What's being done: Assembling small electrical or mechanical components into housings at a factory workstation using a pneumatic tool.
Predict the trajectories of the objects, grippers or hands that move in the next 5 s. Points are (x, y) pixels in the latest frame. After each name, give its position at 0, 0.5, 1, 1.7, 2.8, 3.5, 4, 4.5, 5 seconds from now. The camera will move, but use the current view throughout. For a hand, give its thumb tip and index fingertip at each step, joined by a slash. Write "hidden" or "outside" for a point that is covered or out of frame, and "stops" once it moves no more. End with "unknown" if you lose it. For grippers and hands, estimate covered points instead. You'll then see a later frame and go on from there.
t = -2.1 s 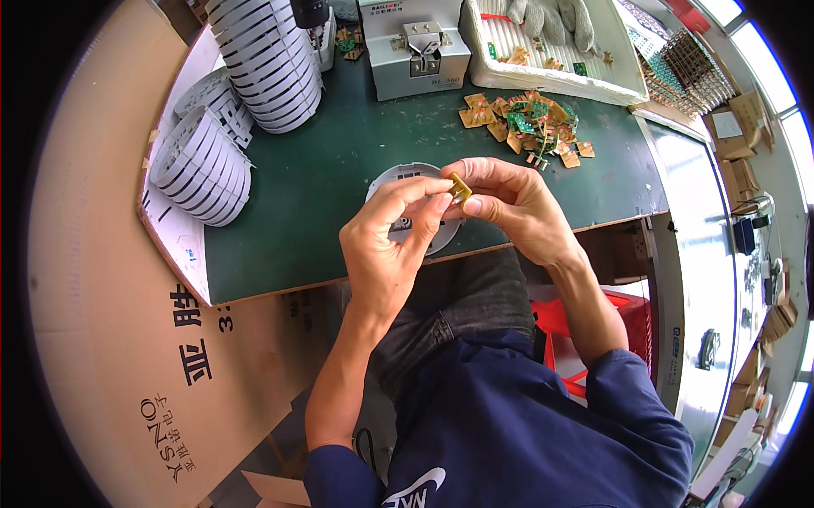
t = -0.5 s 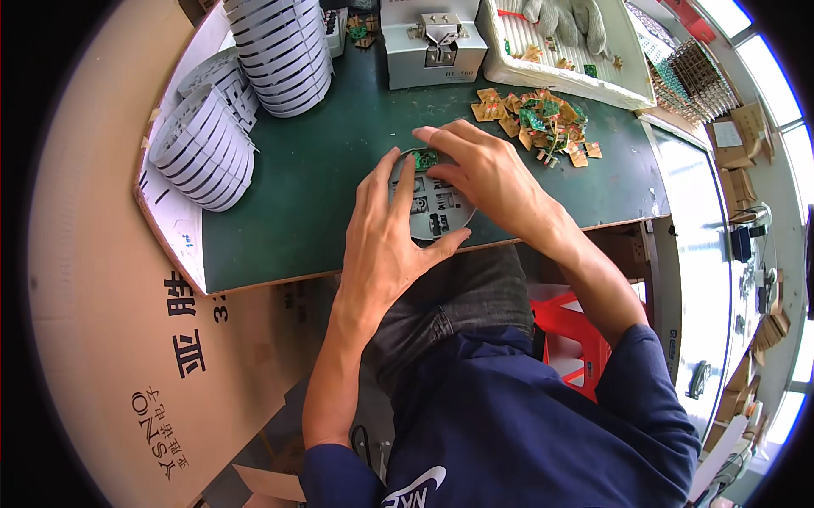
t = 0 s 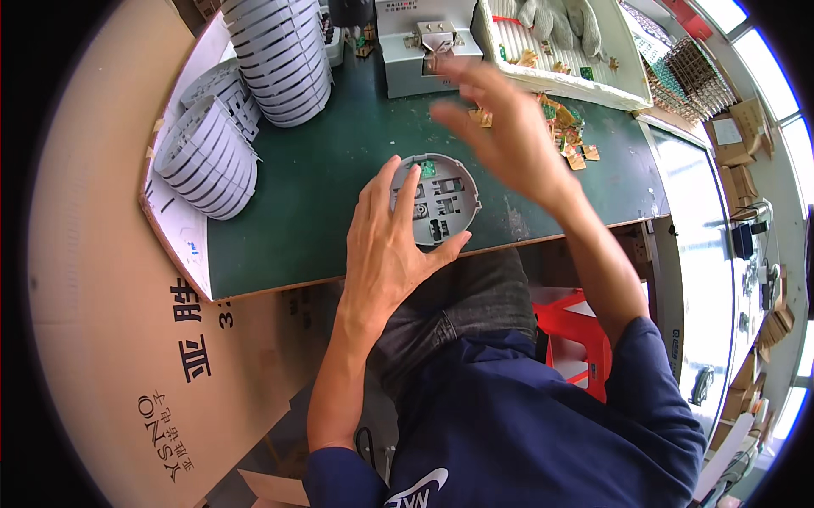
round gray plastic housing: (434, 199) (431, 202) (431, 201) (432, 200) (430, 204) (490, 206) (699, 239) (705, 334) (705, 334)
black power screwdriver: (351, 11) outside outside (448, 44) (427, 26) (392, 14) stops
round gray plastic housing: (187, 136) (187, 136) (187, 136) (187, 136) (187, 136) (190, 139) (377, 180) (407, 191) (379, 212)
left hand: (457, 234)/(408, 170) (457, 240)/(406, 175) (459, 242)/(406, 176) (460, 238)/(408, 172) (461, 237)/(402, 169) (209, 140)/(184, 128) (392, 227)/(362, 166) (438, 237)/(387, 143) (310, 214)/(396, 169)
right hand: (432, 113)/(433, 75) outside outside (392, 23)/outside (365, 40)/(370, 12) (526, 225)/(518, 200) (705, 212)/(715, 210) (550, 167)/(556, 162) (539, 175)/(537, 147)

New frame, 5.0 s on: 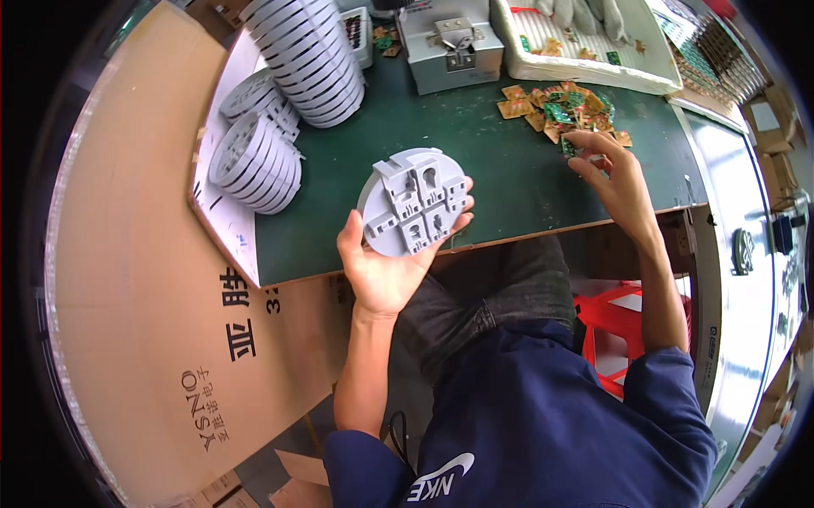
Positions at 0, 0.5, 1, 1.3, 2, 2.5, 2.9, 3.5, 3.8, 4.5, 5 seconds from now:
round gray plastic housing: (412, 202) (400, 207) (372, 275) (345, 416) hidden hidden hidden hidden hidden hidden hidden
small green circuit board: (570, 145) (494, 164) (506, 158) (507, 157) (510, 156) (511, 160) (505, 159) (508, 161) (511, 161) (523, 143) (511, 156)
round gray plastic housing: (237, 147) (237, 147) (237, 147) (237, 147) (237, 147) (238, 141) (315, 206) (366, 196) (341, 282) hidden hidden
left hand: (346, 205)/(427, 162) (328, 207)/(414, 164) (308, 298)/(384, 237) (325, 437)/(334, 399) (243, 346)/(230, 288) (265, 147)/(230, 136) (241, 212)/(318, 158) (298, 190)/(379, 152) (285, 298)/(350, 240) (320, 504)/(316, 473) (272, 163)/(235, 151)
right hand: (570, 164)/(566, 135) (496, 188)/(489, 161) (510, 170)/(504, 145) (524, 156)/(518, 131) (513, 172)/(506, 146) (510, 180)/(507, 152) (508, 179)/(504, 149) (509, 180)/(508, 150) (512, 177)/(511, 147) (524, 157)/(518, 134) (514, 173)/(511, 146)

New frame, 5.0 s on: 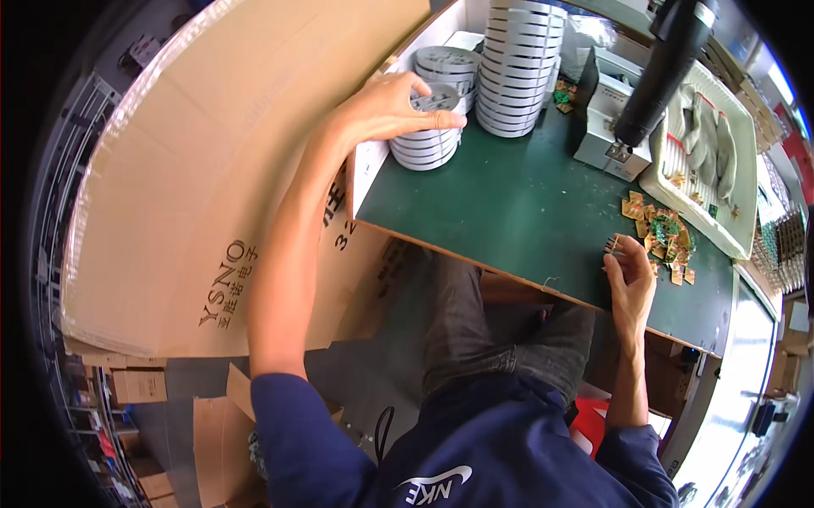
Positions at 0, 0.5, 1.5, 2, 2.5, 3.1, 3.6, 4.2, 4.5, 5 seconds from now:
black power screwdriver: (661, 76) (661, 76) (661, 76) (661, 76) (661, 76) (661, 76) (661, 76) (639, 109) (637, 106) (623, 139)
small green circuit board: (613, 244) (616, 247) (610, 232) (603, 243) (602, 238) (570, 201) stops
round gray plastic housing: (427, 104) (432, 116) (562, 225) (580, 226) (580, 226) (572, 229) stops
left hand: (456, 128)/(415, 94) (420, 96)/(439, 89) (568, 260)/(570, 204) (590, 250)/(590, 239) (586, 253)/(584, 222) (583, 265)/(560, 193) (585, 264)/(562, 200) stops
right hand: (608, 258)/(617, 237) (608, 260)/(616, 239) (608, 247)/(610, 225) (598, 256)/(602, 229) (595, 254)/(602, 228) (579, 212)/(573, 190) (629, 153)/(632, 131) (662, 46)/(655, 54) (656, 53)/(656, 66) (624, 102)/(623, 74)

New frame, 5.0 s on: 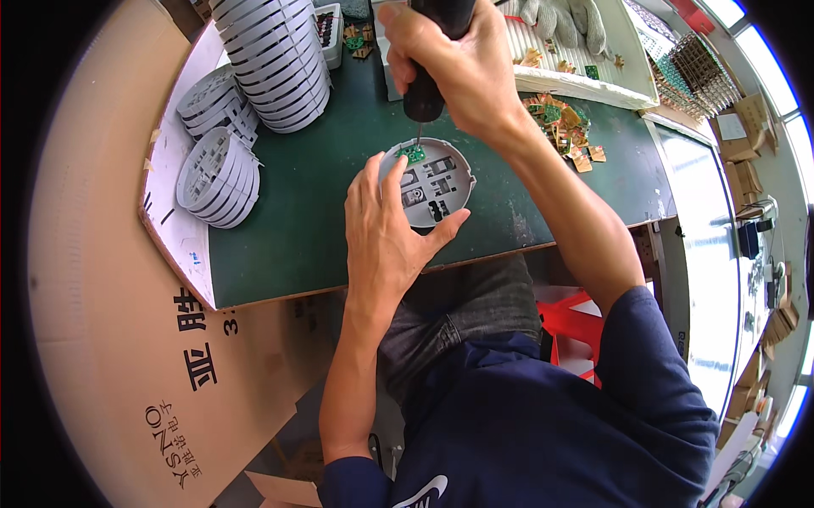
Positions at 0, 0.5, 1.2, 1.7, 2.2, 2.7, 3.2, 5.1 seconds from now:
black power screwdriver: (432, 48) (423, 54) (389, 49) outside stops
round gray plastic housing: (427, 183) (427, 182) (426, 181) (427, 183) (609, 156) (702, 243) (708, 276) (708, 276)
round gray plastic housing: (203, 168) (203, 168) (203, 168) (203, 168) (192, 163) (428, 195) (425, 211) (310, 449)
small green circuit board: (547, 172) (547, 172) (547, 172) (547, 172) (547, 172) (547, 172) (549, 168) (500, 170)
right hand: (381, 5)/outside (368, 21)/(371, 2) (336, 46)/(360, 37) (417, 116)/(430, 52) (621, 178)/(620, 162) (719, 224)/(727, 220) (542, 173)/(556, 158) (514, 173)/(507, 150)

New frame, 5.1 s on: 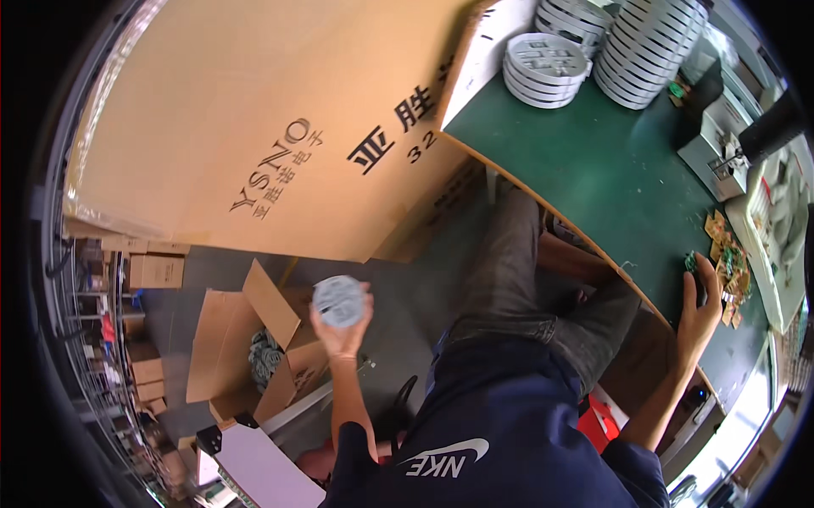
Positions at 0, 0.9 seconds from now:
left hand: (314, 299)/(341, 279) (561, 91)/(525, 38)

